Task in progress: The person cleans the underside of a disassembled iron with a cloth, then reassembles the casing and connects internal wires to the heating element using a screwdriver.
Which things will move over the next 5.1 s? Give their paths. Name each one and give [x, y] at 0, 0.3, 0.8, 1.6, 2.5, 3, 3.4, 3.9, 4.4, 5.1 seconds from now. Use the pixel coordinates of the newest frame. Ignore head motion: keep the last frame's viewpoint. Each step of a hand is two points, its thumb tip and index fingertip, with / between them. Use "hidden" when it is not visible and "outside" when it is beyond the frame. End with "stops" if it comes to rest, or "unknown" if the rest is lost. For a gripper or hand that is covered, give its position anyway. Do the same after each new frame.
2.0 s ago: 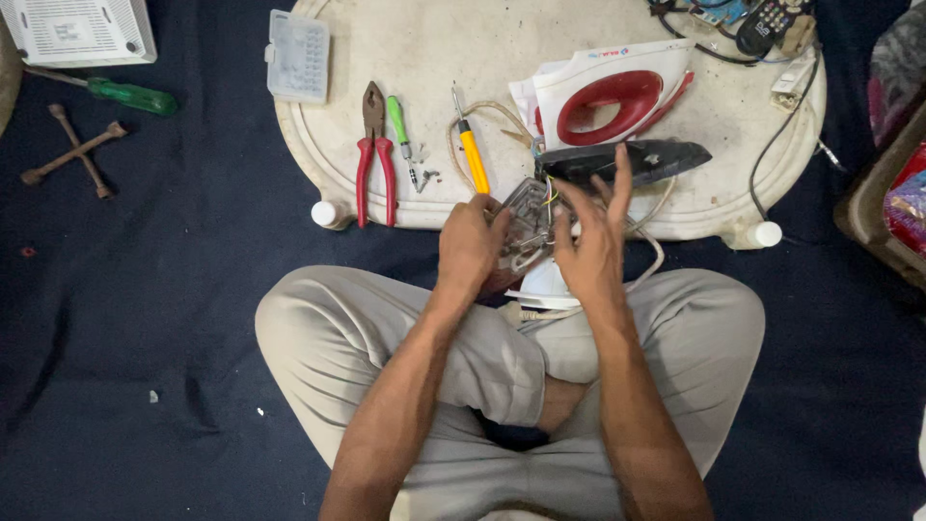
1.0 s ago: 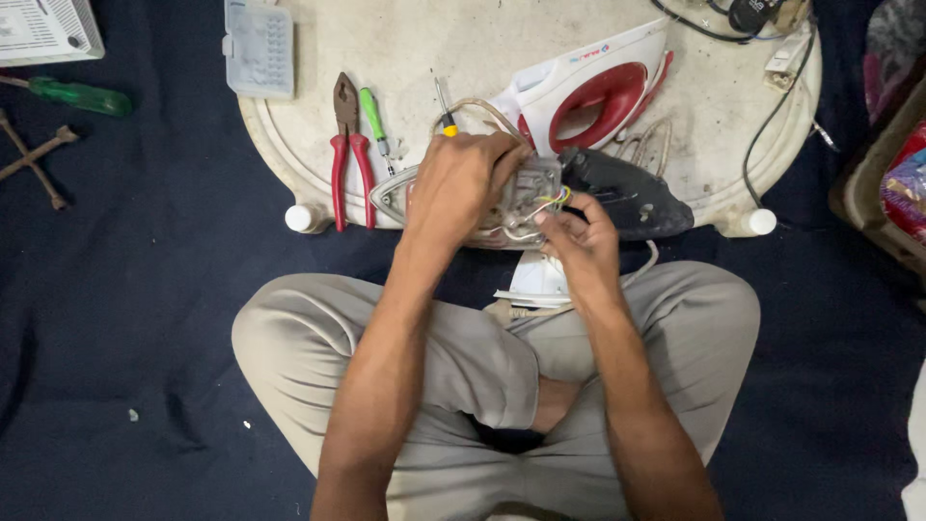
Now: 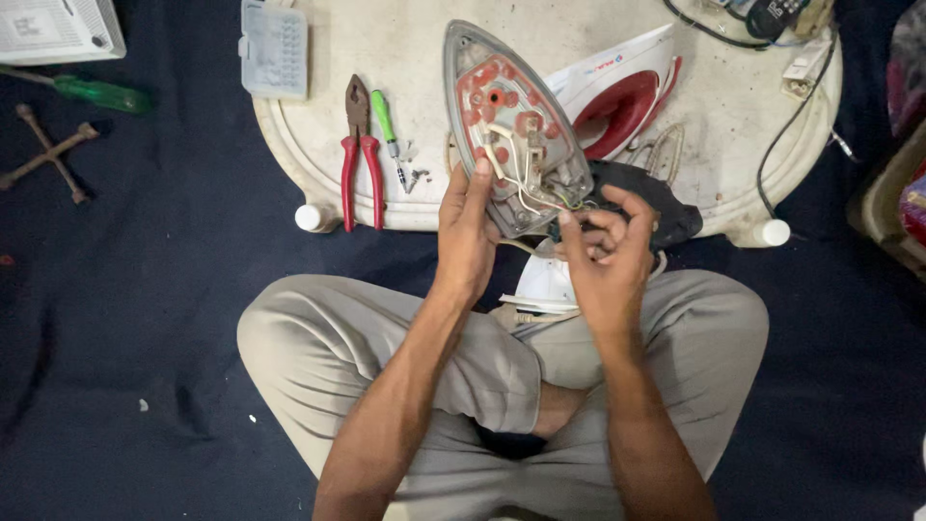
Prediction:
grey metal iron soleplate with wires: [514, 127] [510, 129] [492, 130] [474, 100] [466, 112] [475, 107] [486, 113] [496, 113] [516, 119] [544, 131]
black plastic iron cover: [644, 207] [613, 240] [563, 236] [548, 252] [548, 224] [554, 238] [553, 245] [546, 248] [545, 252] [558, 270]
left hand: [480, 165]/[497, 145] [465, 170]/[487, 146] [444, 145]/[472, 128] [428, 129]/[460, 103] [422, 139]/[452, 110] [430, 141]/[458, 117] [441, 145]/[468, 126] [456, 146]/[477, 131] [483, 158]/[497, 143] [517, 170]/[520, 164]
right hand: [564, 221]/[600, 196] [576, 236]/[600, 210] [574, 202]/[597, 183] [563, 204]/[592, 178] [543, 205]/[544, 190] [556, 206]/[566, 201] [561, 205]/[569, 199] [556, 206]/[568, 203] [552, 213]/[566, 203] [549, 230]/[572, 216]

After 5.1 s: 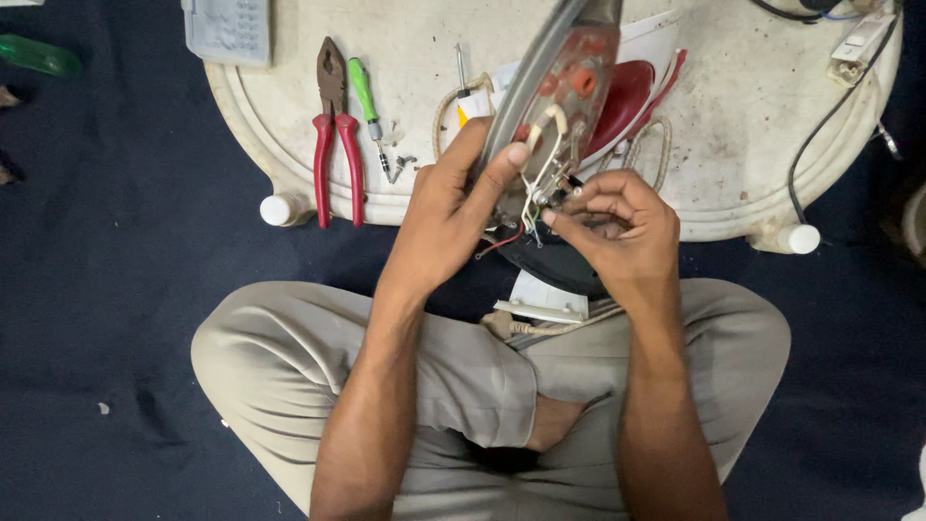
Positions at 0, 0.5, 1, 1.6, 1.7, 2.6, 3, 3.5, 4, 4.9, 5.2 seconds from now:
grey metal iron soleplate with wires: [553, 101] [512, 104] [520, 106] [507, 105] [506, 104] [501, 105] [507, 106] [507, 107] stops
black plastic iron cover: [557, 258] [555, 261] [554, 265] [544, 264] [544, 264] [539, 264] [542, 265] [542, 265] [537, 262] [551, 254] [551, 254]
left hand: [518, 151]/[521, 140] [479, 124]/[497, 104] [489, 130]/[508, 115] [475, 126]/[492, 98] [471, 125]/[488, 96] [457, 119]/[487, 106] [465, 120]/[488, 97] [467, 121]/[487, 93] [476, 128]/[477, 117] [541, 199]/[539, 174] [537, 192]/[535, 166]
right hand: [551, 216]/[578, 200] [550, 207]/[573, 184] [551, 209]/[575, 167] [548, 203]/[564, 183] [546, 203]/[569, 179] [560, 201]/[562, 184] [560, 199]/[568, 185] [559, 197]/[571, 184] [553, 197]/[569, 179] [572, 200]/[583, 160] [566, 218]/[600, 173]

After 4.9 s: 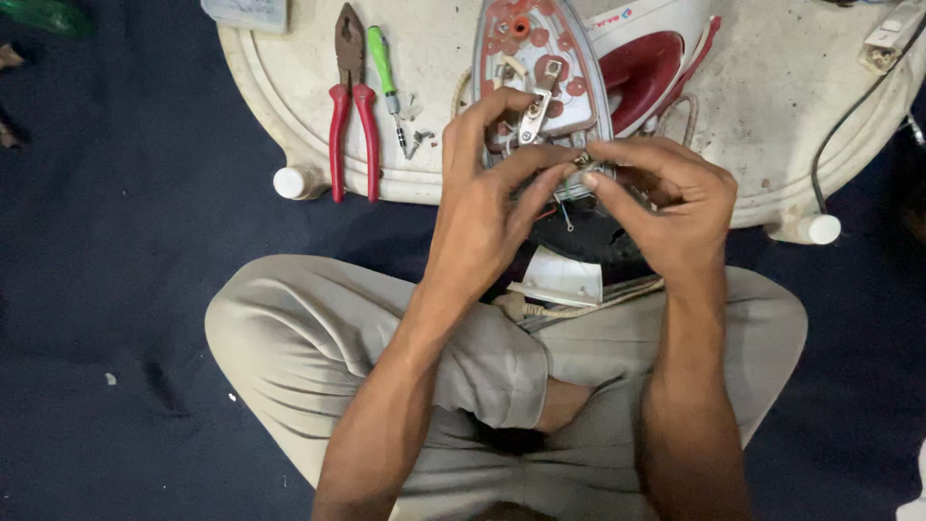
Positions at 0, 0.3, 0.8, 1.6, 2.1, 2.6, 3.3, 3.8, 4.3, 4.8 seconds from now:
grey metal iron soleplate with wires: [538, 80] [540, 82] [540, 83] [510, 80] [509, 79] [503, 73] [500, 76] [508, 84] [507, 89] [503, 91]
black plastic iron cover: [586, 232] [586, 232] [586, 232] [586, 232] [586, 232] [548, 247] stops
left hand: [564, 178]/[564, 152] [560, 171]/[560, 144] [558, 166]/[557, 142] [535, 141]/[529, 122] [532, 142]/[527, 120] [536, 151]/[531, 131] [546, 158]/[540, 131] [552, 164]/[551, 137] [549, 170]/[548, 141] [549, 161]/[547, 135]
right hand: [593, 181]/[608, 139] [587, 200]/[626, 152] [600, 184]/[642, 164] [564, 203]/[596, 182] [552, 191]/[567, 183] [584, 178]/[597, 166] [576, 158]/[590, 145] [568, 159]/[581, 155] [570, 157]/[580, 153] [570, 165]/[577, 153]

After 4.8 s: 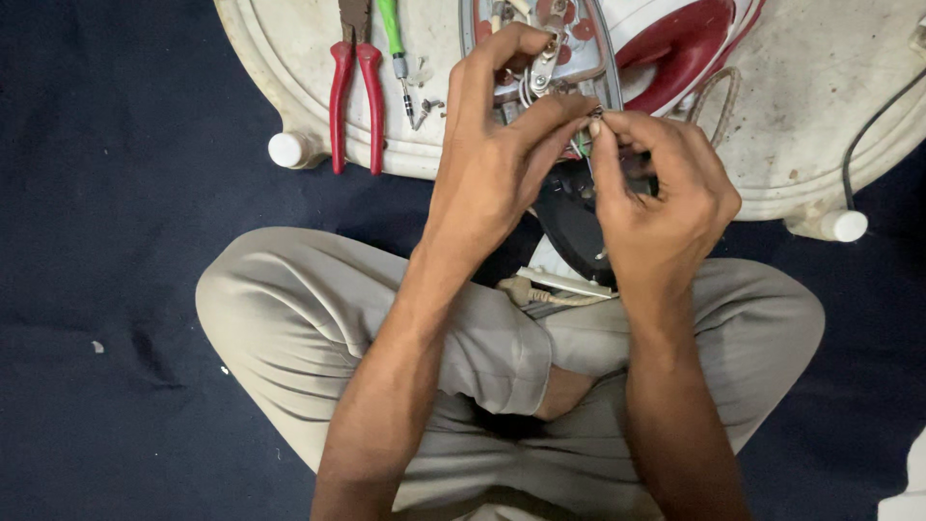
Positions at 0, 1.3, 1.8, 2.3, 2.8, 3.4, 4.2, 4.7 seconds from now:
grey metal iron soleplate with wires: [538, 46] [539, 53] [533, 56] [536, 67] [538, 63] [534, 56] [517, 49] [524, 65]
left hand: [581, 129]/[583, 99] [584, 125]/[579, 104] [579, 131]/[575, 100] [581, 137]/[580, 104] [580, 134]/[577, 99] [577, 144]/[563, 104] [563, 143]/[557, 112] [406, 72]/[394, 57]

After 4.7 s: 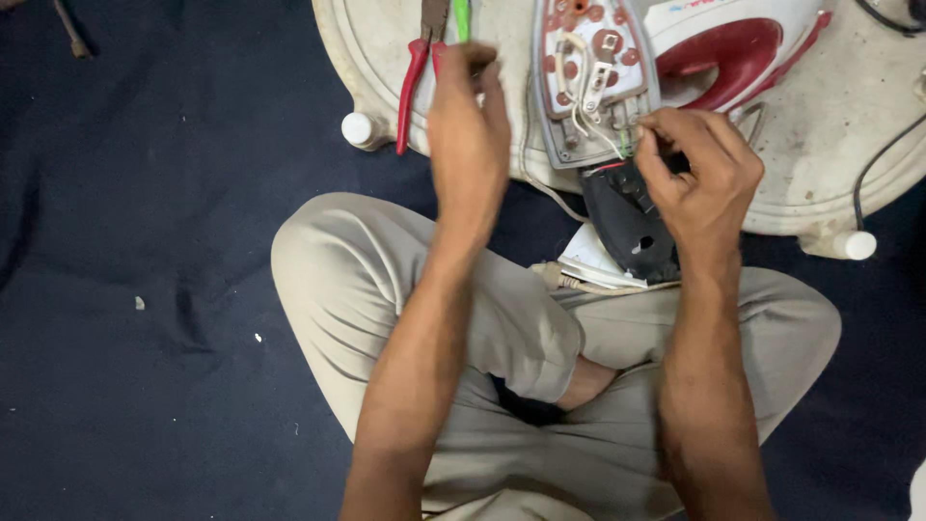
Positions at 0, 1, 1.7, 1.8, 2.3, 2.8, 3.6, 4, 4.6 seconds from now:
grey metal iron soleplate with wires: [593, 72] [582, 78] [558, 82] stops
left hand: [493, 68]/[485, 54] [555, 119]/[545, 102] [574, 125]/[572, 109] [576, 127]/[573, 108] [601, 151]/[597, 128] [607, 151]/[598, 127] [615, 153]/[595, 127] [618, 156]/[611, 119] [620, 158]/[609, 108]
right hand: [651, 138]/[657, 122] [642, 139]/[650, 130] [610, 145]/[620, 128] [612, 146]/[625, 125] [619, 146]/[622, 129] [621, 153]/[624, 131] [622, 158]/[625, 137] [628, 162]/[627, 144] [622, 170]/[619, 147]

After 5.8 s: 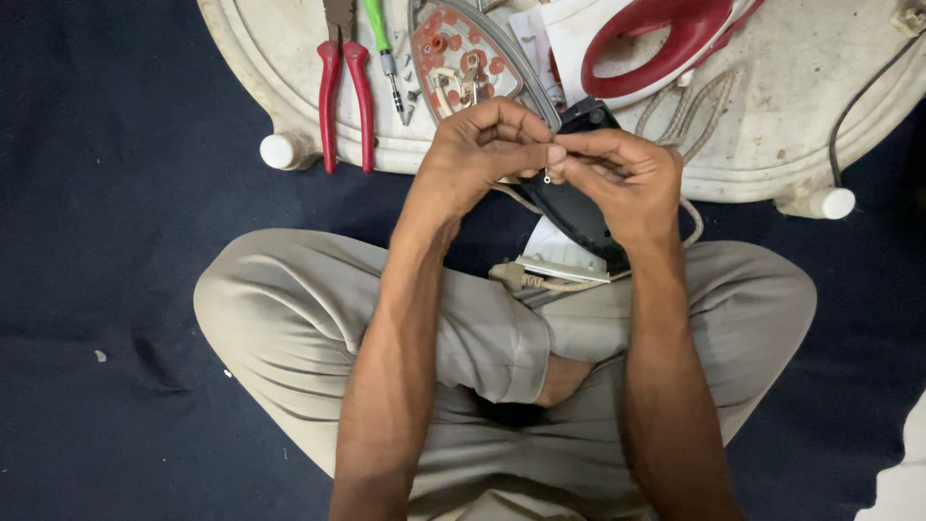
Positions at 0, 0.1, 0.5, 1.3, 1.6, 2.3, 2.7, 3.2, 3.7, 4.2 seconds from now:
left hand: [552, 155]/[541, 138] [551, 156]/[544, 140] [509, 116]/[507, 91] [522, 132]/[512, 116] [516, 133]/[504, 113] [516, 130]/[506, 114] [517, 132]/[507, 114] [506, 125]/[503, 112] [501, 122]/[507, 102] [499, 127]/[507, 102]
right hand: [565, 162]/[565, 137] [567, 158]/[566, 137] [576, 146]/[581, 132] [571, 145]/[572, 130] [572, 145]/[579, 131] [564, 142]/[571, 129] [553, 139]/[553, 123] [548, 138]/[544, 121] stops

